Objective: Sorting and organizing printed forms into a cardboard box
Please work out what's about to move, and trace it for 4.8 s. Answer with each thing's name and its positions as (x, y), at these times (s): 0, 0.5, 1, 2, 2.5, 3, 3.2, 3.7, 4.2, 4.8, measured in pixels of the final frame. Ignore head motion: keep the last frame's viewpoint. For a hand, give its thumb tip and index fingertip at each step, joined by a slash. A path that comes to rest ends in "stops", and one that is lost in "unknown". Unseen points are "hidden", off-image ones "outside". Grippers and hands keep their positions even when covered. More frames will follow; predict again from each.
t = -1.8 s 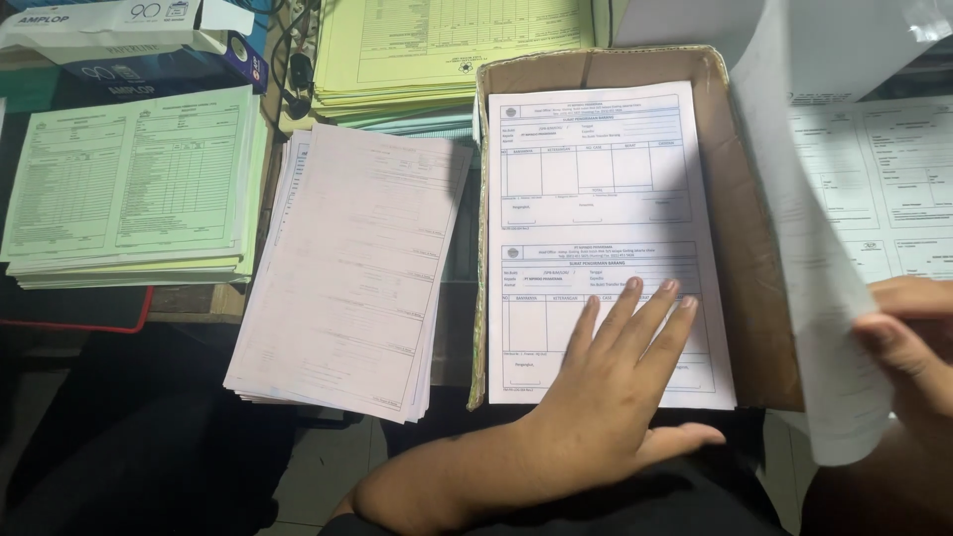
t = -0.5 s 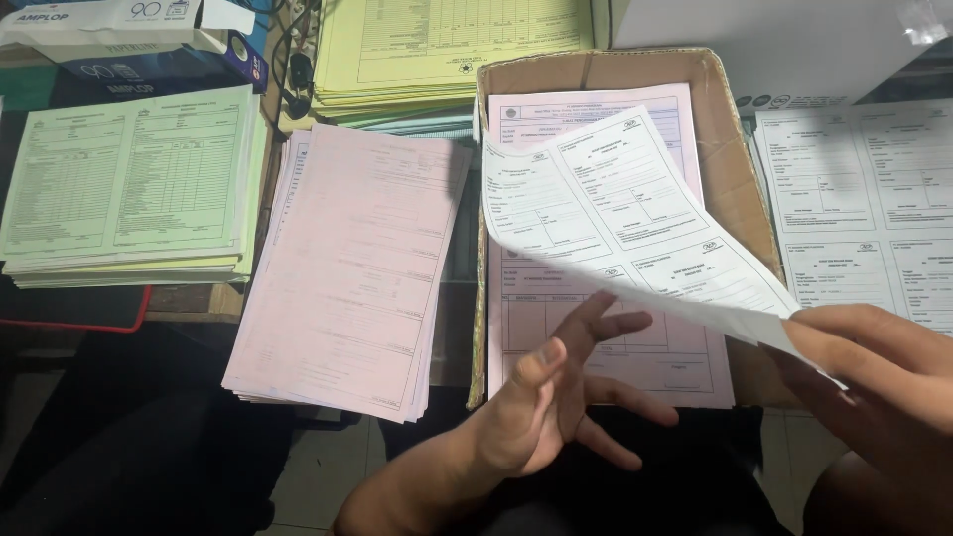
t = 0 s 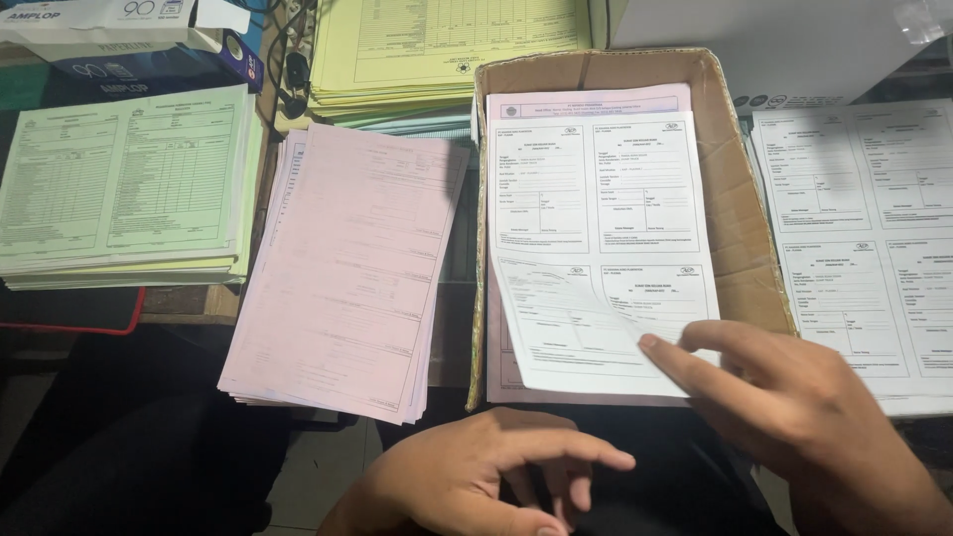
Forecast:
white four-panel form: (600, 256) (596, 239) stops
left hand: (561, 527)/(626, 461) (433, 517)/(471, 470) (470, 365)/(484, 258) (560, 404)/(474, 318) (506, 423)/(477, 311) (485, 416)/(472, 307) (476, 412)/(472, 309) (465, 405)/(473, 307) (458, 395)/(474, 306) (483, 389)/(467, 309)
right hand: (700, 383)/(654, 344) (628, 445)/(596, 351) (791, 294)/(734, 214) (666, 411)/(763, 320) (800, 284)/(827, 250) (780, 301)/(809, 306) (819, 294)/(826, 277) (809, 279)/(840, 284) (823, 269)/(870, 270) (836, 268)/(832, 282)

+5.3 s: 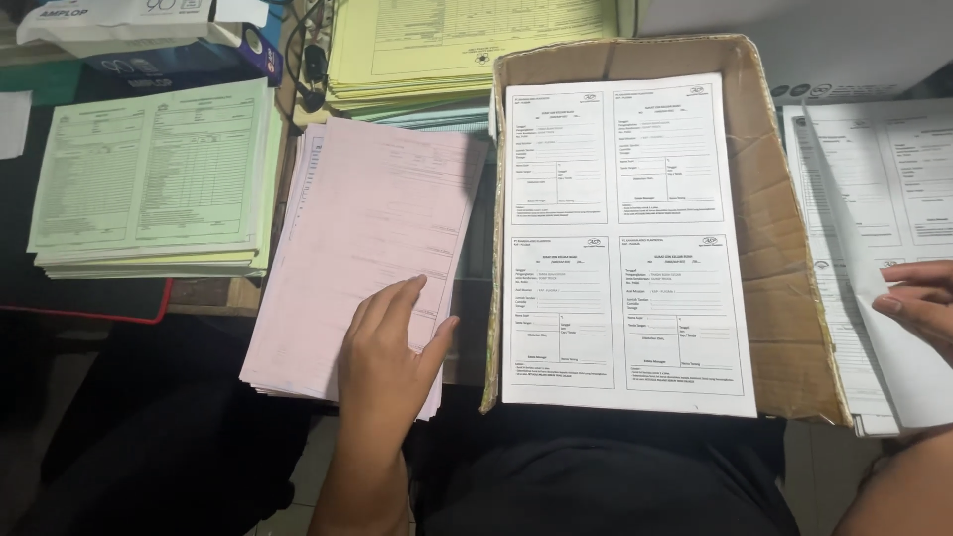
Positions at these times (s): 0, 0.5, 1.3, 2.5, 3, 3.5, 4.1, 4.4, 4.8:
pink form with faint print: (372, 261) (368, 263) (540, 274) (617, 248) (617, 248) (617, 248) hidden hidden hidden
white four-panel form: (901, 253) (901, 250) (910, 252) (703, 287) (643, 264) (641, 269) (626, 235) stops
left hand: (450, 320)/(422, 279) (425, 314)/(418, 289) (633, 348)/(666, 325) (663, 323)/(689, 366) (626, 474)/(668, 398) (584, 355)/(665, 343) (548, 523)/(556, 500) (497, 427)/(498, 294) (579, 419)/(484, 321)
right hand: (879, 303)/(885, 274) (883, 292)/(898, 279) (894, 286)/(882, 252) outside/(676, 353) (772, 411)/(711, 366) (758, 439)/(713, 391) (769, 443)/(767, 369) (952, 355)/(828, 233) (685, 419)/(819, 318)

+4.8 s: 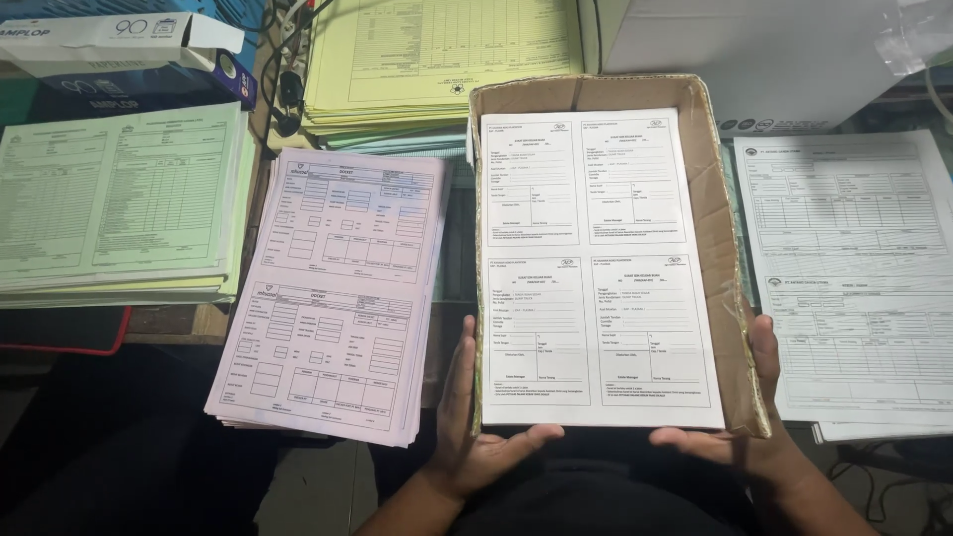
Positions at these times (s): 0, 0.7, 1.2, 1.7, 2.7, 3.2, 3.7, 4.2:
shallow cardboard box: (608, 253) (629, 252) (628, 251) (627, 250) (618, 245) stops
white two-part order form: (855, 274) (855, 274) (881, 266) (893, 269) (851, 271) (838, 267) (828, 261) (825, 258)
left hand: (557, 437)/(462, 342) (507, 441)/(472, 321) (495, 442)/(475, 323) (475, 470)/(475, 326) (428, 415)/(393, 328) (432, 337)/(395, 298) (420, 321)/(391, 297) (407, 319)/(400, 300)
right hand: (656, 435)/(773, 334) (770, 309)/(806, 295) (805, 298)/(804, 283) (814, 293)/(850, 293) (807, 291)/(829, 273) (805, 289)/(837, 277) (803, 286)/(829, 265) (802, 285)/(828, 266)

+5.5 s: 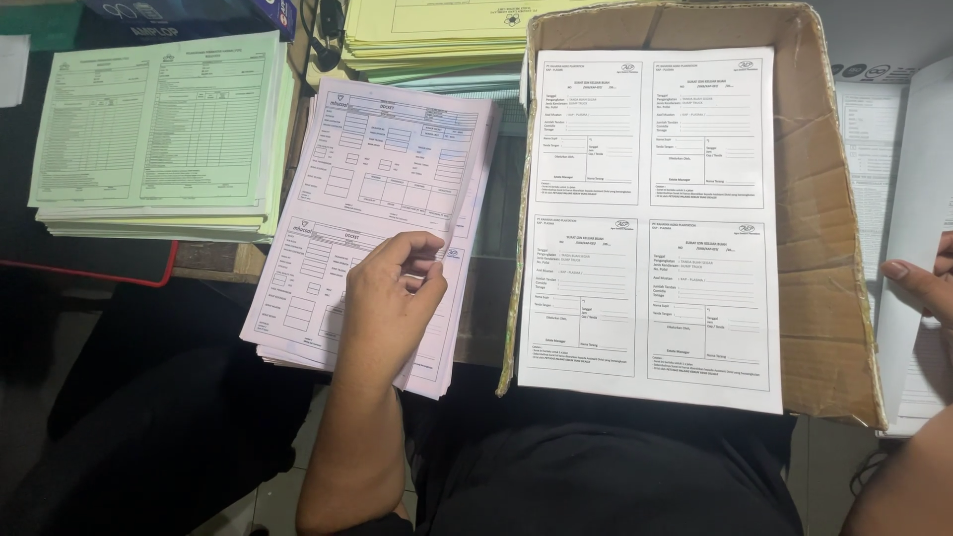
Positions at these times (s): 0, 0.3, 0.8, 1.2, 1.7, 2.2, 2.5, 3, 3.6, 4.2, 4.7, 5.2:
pink receipt form: (377, 226) (374, 227) (376, 225) (371, 226) (369, 225) (368, 225) (381, 231) (552, 287) (656, 315) (665, 232) (655, 234) (655, 234)
white two-part order form: (926, 235) (925, 237) (923, 238) (923, 239) (923, 239) (924, 239) (925, 239) (946, 246) outside outside (784, 236) (728, 314)
left hand: (435, 270)/(445, 246) (435, 265)/(456, 236) (436, 266)/(452, 230) (449, 264)/(450, 231) (447, 267)/(442, 230) (443, 270)/(435, 231) (442, 271)/(444, 245) (706, 308)/(745, 286) (640, 483)/(756, 401) (643, 396)/(685, 366) (705, 460)/(732, 364) (599, 327)/(659, 305)
right hand: (894, 262)/(932, 243) (892, 263)/(929, 241) (894, 264)/(930, 243) (894, 262)/(929, 247) (893, 265)/(931, 244) (893, 264)/(934, 243) (895, 262)/(934, 244) (899, 265)/(931, 254) (899, 270)/(919, 261) (925, 271)/(952, 260) (747, 428)/(741, 400) (848, 534)/(791, 415)

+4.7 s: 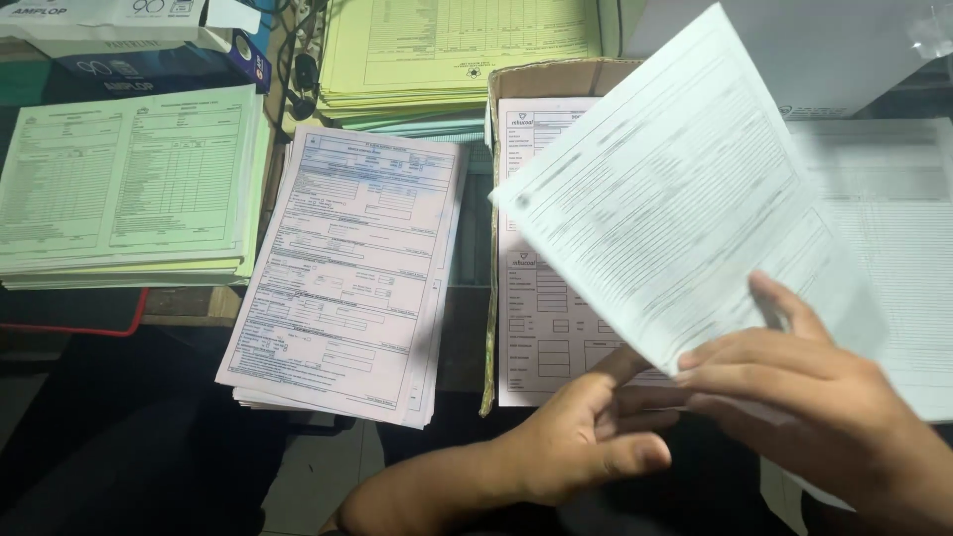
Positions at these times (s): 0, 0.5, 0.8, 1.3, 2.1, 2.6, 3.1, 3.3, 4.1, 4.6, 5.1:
white two-part order form: (715, 246) (679, 319) (720, 293) (604, 271) (604, 243) stops
white checklist form with grey band: (886, 261) (886, 261) (886, 261) (886, 261) (886, 261) (886, 261) (886, 261) (897, 255) (845, 256) stops
left hand: (662, 439)/(682, 358) (565, 335)/(617, 313) (572, 390)/(662, 356) (545, 518)/(582, 474) (476, 394)/(478, 355) (474, 381)/(473, 293) (436, 321)/(411, 288) (438, 328)/(406, 289) (415, 331)/(415, 308) (416, 327)/(401, 324) (410, 311)/(392, 321)
right hand: (701, 415)/(692, 389) (797, 504)/(735, 399) (835, 365)/(832, 367) (719, 402)/(644, 363) (624, 424)/(592, 344) (817, 292)/(792, 255) (777, 293)/(805, 265) (803, 280)/(816, 282) stops

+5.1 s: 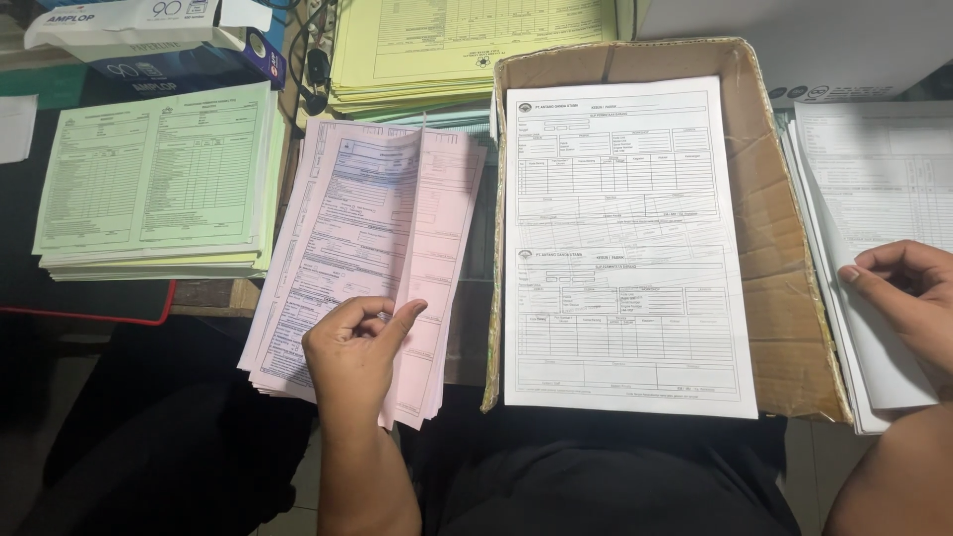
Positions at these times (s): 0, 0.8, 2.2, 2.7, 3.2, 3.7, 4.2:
pink form with dense blue print: (350, 268) (582, 254) (616, 244) (616, 244) (616, 244) hidden hidden
white checklist form with grey band: (890, 253) (894, 251) (697, 272) (688, 309) (634, 246) stops
left hand: (420, 307)/(402, 317) (702, 432)/(705, 349) (629, 361)/(670, 388) (571, 317)/(651, 313) (566, 526)/(630, 467) (473, 391)/(448, 337) (581, 415)/(491, 322)
right hand: (844, 270)/(852, 275) (843, 267)/(848, 270) (722, 502)/(674, 408) (890, 407)/(859, 340) (775, 404)/(727, 382) (902, 303)/(868, 284) (863, 297)/(815, 270)

